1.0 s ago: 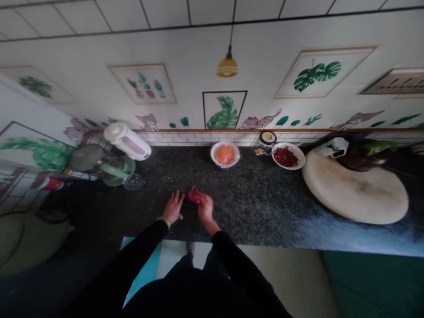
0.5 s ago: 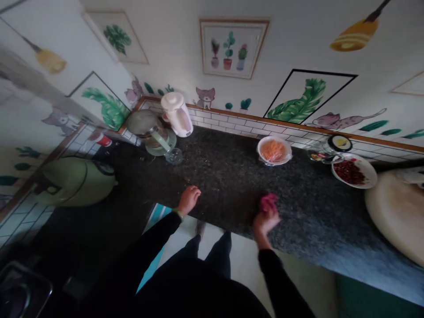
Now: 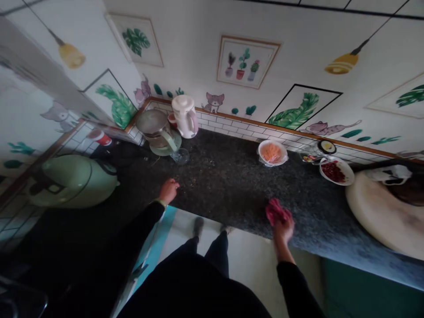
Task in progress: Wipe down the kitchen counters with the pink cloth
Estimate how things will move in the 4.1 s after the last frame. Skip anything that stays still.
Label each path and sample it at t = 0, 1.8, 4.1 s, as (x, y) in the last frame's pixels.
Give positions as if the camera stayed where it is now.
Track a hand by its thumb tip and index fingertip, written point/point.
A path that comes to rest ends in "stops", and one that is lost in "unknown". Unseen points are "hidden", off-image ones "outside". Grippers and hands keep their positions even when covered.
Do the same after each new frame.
left hand: (177, 188)/(180, 185) (178, 196)/(181, 180) (176, 198)/(180, 181)

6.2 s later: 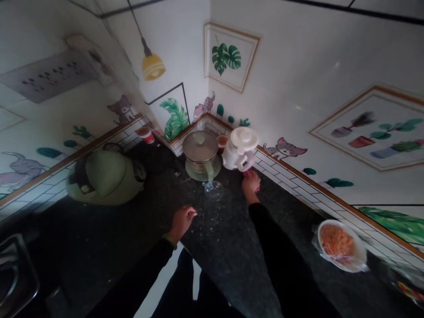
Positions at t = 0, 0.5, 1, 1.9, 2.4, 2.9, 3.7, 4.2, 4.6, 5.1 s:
pink cloth: (247, 174) (227, 175) (252, 206) (248, 200) (250, 203) (249, 203) (250, 203) (249, 204) (249, 205) (250, 207)
clear glass cup: (213, 189) (212, 192) (211, 193) (288, 195) (298, 202) stops
white and pink electric jug: (240, 149) (240, 149) (240, 149) (240, 149) (240, 149) (238, 145) (272, 172) stops
left hand: (192, 212)/(196, 213) (215, 205)/(203, 186) (219, 200)/(208, 185) (289, 207)/(285, 185) (290, 202)/(285, 194) (259, 157)/(253, 158) (278, 183)/(264, 186) (274, 182)/(265, 181) (207, 178)/(202, 177) (205, 177)/(203, 173)
right hand: (246, 179)/(243, 172) (229, 182)/(224, 175) (253, 214)/(250, 205) (248, 216)/(246, 209) (247, 214)/(248, 208) (251, 216)/(246, 204) (252, 216)/(247, 203) (252, 216)/(247, 205) (252, 217)/(247, 206) (251, 218)/(249, 207)

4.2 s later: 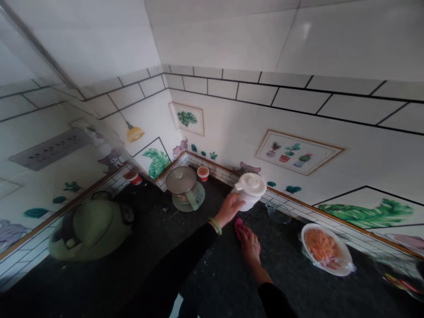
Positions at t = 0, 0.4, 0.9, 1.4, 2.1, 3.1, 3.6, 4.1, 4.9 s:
pink cloth: (239, 226) (240, 227) (242, 229) (241, 229) hidden hidden (204, 201) (193, 207) (211, 203)
green glass kettle with lid and base: (185, 187) (185, 187) (184, 190) (167, 210) (146, 225) stops
small red tub with white-rimmed lid: (203, 173) (203, 173) (203, 173) (203, 173) (203, 173) (203, 177) (196, 214) (194, 214) (190, 215)
left hand: (244, 200)/(240, 201) (193, 208)/(189, 208) (191, 207)/(189, 203) (170, 234)/(169, 232) (142, 255)/(140, 251) (211, 182)/(202, 174) (206, 221)/(196, 206) unknown

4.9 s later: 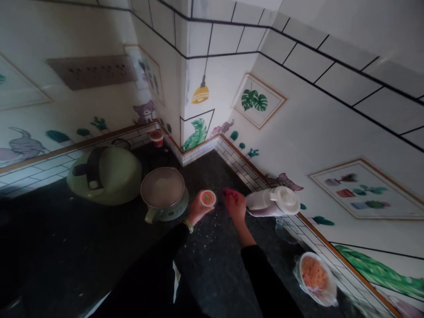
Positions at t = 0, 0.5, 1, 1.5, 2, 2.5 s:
pink cloth: (229, 195) (240, 184) (223, 180) (211, 161) (215, 157) (196, 168)
left hand: (215, 208)/(209, 193) (210, 205)/(203, 189) (208, 206)/(201, 191) stops
right hand: (229, 196)/(229, 192) (236, 182)/(241, 180) (223, 185)/(221, 180) (210, 168)/(207, 162) (214, 161)/(212, 157) (200, 171)/(194, 170)

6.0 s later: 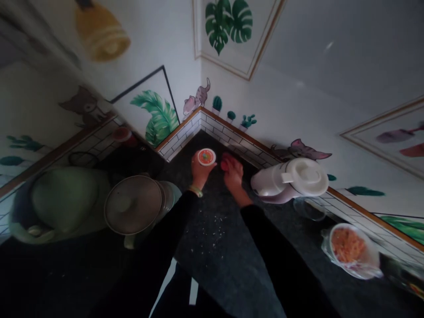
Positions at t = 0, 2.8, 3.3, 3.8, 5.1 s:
pink cloth: (226, 163) (182, 158) (196, 196) (206, 176) (240, 210)
small red tub with white-rimmed lid: (206, 158) (187, 216) (187, 216) (192, 188) (202, 127)
left hand: (215, 164)/(200, 152) (197, 224)/(181, 205) (196, 224)/(180, 203) (202, 194)/(186, 179) (212, 133)/(201, 128)
right hand: (227, 175)/(223, 162) (188, 162)/(181, 156) (195, 196)/(191, 197) (212, 188)/(205, 185) (243, 220)/(241, 205)

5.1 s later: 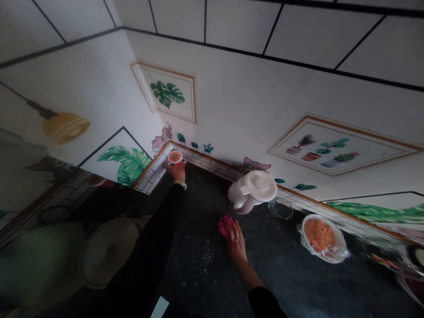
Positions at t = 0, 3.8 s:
pink cloth: (225, 226) (191, 189)
left hand: (185, 161)/(175, 159) (166, 248)/(162, 230)
right hand: (229, 236)/(225, 221) (190, 197)/(187, 193)

